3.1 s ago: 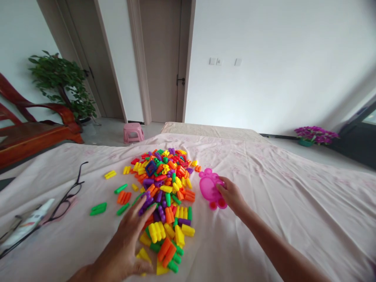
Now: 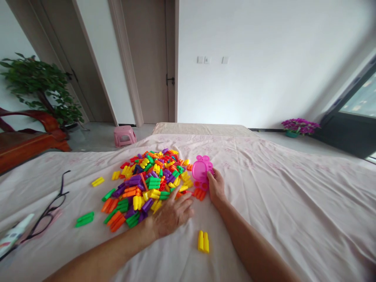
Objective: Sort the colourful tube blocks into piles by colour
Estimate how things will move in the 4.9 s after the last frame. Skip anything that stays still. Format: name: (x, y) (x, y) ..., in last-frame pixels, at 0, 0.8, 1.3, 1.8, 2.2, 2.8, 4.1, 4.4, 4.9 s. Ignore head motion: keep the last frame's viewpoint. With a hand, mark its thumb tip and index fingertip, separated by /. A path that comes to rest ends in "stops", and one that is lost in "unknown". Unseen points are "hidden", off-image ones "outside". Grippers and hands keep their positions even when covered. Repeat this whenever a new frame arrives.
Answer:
pink plastic animal-shaped lid: (202, 171) (216, 165) (213, 166) (209, 167) (209, 168) (207, 170) (189, 197) (189, 201) (188, 201)
heap of colourful tube blocks: (148, 185) (148, 183) (151, 182) (150, 179) (152, 177) (153, 177) (147, 180) stops
left hand: (188, 214)/(191, 212) (204, 199)/(206, 195) (167, 166)/(169, 164) (146, 224)/(155, 205) (141, 182)/(148, 170) (119, 183)/(117, 174) (114, 187)/(113, 182) (107, 186)/(106, 180) (107, 184)/(109, 181)

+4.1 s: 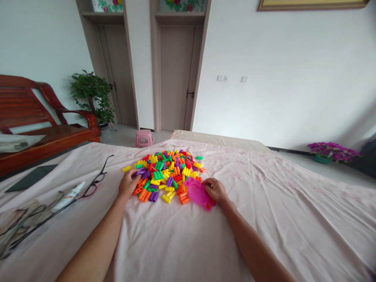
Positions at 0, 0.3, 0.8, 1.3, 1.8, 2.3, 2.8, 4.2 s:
teal square frame: hidden hidden hidden hidden hidden (178, 159) (158, 166) (158, 166)
yellow square frame: hidden hidden hidden hidden hidden hidden (175, 163) (135, 162)
left hand: (140, 174)/(139, 171) (136, 172)/(134, 168) (136, 171)/(136, 170) (137, 172)/(136, 171) (137, 172)/(135, 170) (141, 170)/(143, 166) (146, 173)/(148, 165) (136, 163)/(136, 161)
right hand: (207, 188)/(202, 186) (209, 190)/(204, 189) (208, 183)/(203, 183) (191, 160)/(192, 156) (188, 163)/(189, 164) (181, 157)/(180, 156) (184, 179)/(182, 174) (199, 194)/(200, 190)

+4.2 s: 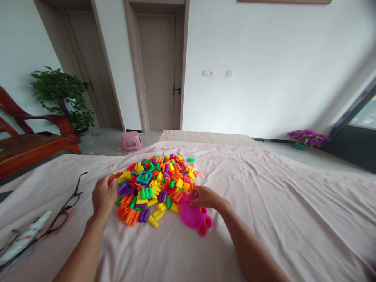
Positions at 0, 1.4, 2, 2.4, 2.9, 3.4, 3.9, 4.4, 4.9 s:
pink plastic animal-shaped lid: (194, 214) (178, 222) (173, 202) (149, 186) (108, 188) (109, 187) (112, 185) stops
yellow square frame: (115, 177) hidden (122, 185) stops
small orange tube block: hidden hidden hidden hidden (195, 174) (199, 173) (203, 171) (216, 165) (213, 164)
left hand: (117, 179)/(117, 175) (124, 185)/(125, 180) (158, 196)/(164, 185) (140, 180)/(138, 172) (101, 188)/(102, 185) (106, 187)/(106, 186) (110, 187)/(110, 185) stops
right hand: (193, 205)/(194, 198) (182, 200)/(186, 200) (181, 187)/(184, 190) (185, 183)/(185, 184) (198, 185)/(197, 174) (199, 181)/(191, 175) (203, 173)/(201, 169) (219, 167)/(215, 163) (189, 168)/(184, 164)

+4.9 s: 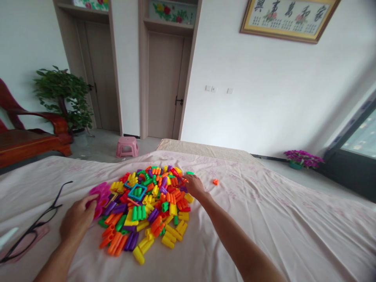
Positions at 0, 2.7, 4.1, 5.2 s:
yellow tube block: hidden (188, 198) (209, 192) (233, 190)
right hand: (187, 183)/(182, 178) (236, 190)/(235, 186) (215, 191)/(212, 188) (233, 191)/(233, 185)

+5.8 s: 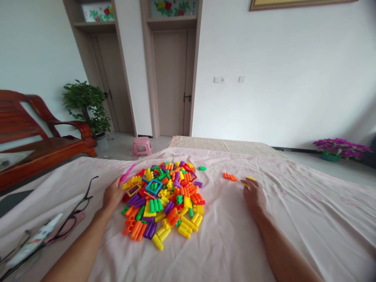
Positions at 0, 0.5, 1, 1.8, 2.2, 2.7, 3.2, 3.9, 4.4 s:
pink plastic animal-shaped lid: (127, 174) (150, 175) (146, 163) (165, 161) (176, 163) (144, 170) (151, 171) (160, 173) (160, 173)
heap of colourful tube blocks: (163, 199) (167, 205) (168, 209) (172, 206) (171, 205) (169, 208) (171, 208) (175, 208) (175, 199)
teal square frame: (154, 187) (160, 193) (168, 204) (168, 204) (168, 204) (168, 204) (168, 204) (168, 204) (166, 195)
left hand: (122, 182)/(124, 177) (145, 183)/(149, 178) (140, 172)/(143, 167) (160, 167)/(162, 163) (170, 168)/(171, 165) (141, 178)/(141, 179) unknown
right hand: (247, 188)/(241, 182) (246, 188)/(240, 184) (246, 188)/(240, 183) (238, 188)/(230, 186) (237, 189)/(230, 186) (237, 189)/(229, 186) (217, 194)/(213, 193) (210, 194)/(211, 193) (213, 192)/(214, 193)

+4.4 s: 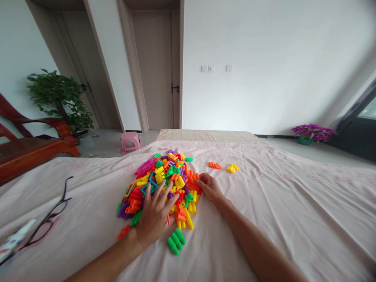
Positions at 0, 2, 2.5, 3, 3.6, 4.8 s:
orange triple tube block: (196, 178) (196, 182) (218, 164) (214, 159) stops
red tube block: hidden (203, 184) (203, 184) (203, 184) (204, 181) (259, 176)
left hand: (175, 210)/(180, 196) (123, 182)/(126, 184) (125, 182)/(127, 184) stops
right hand: (196, 181)/(198, 181) (199, 182)/(200, 180) (220, 164)/(220, 165) unknown

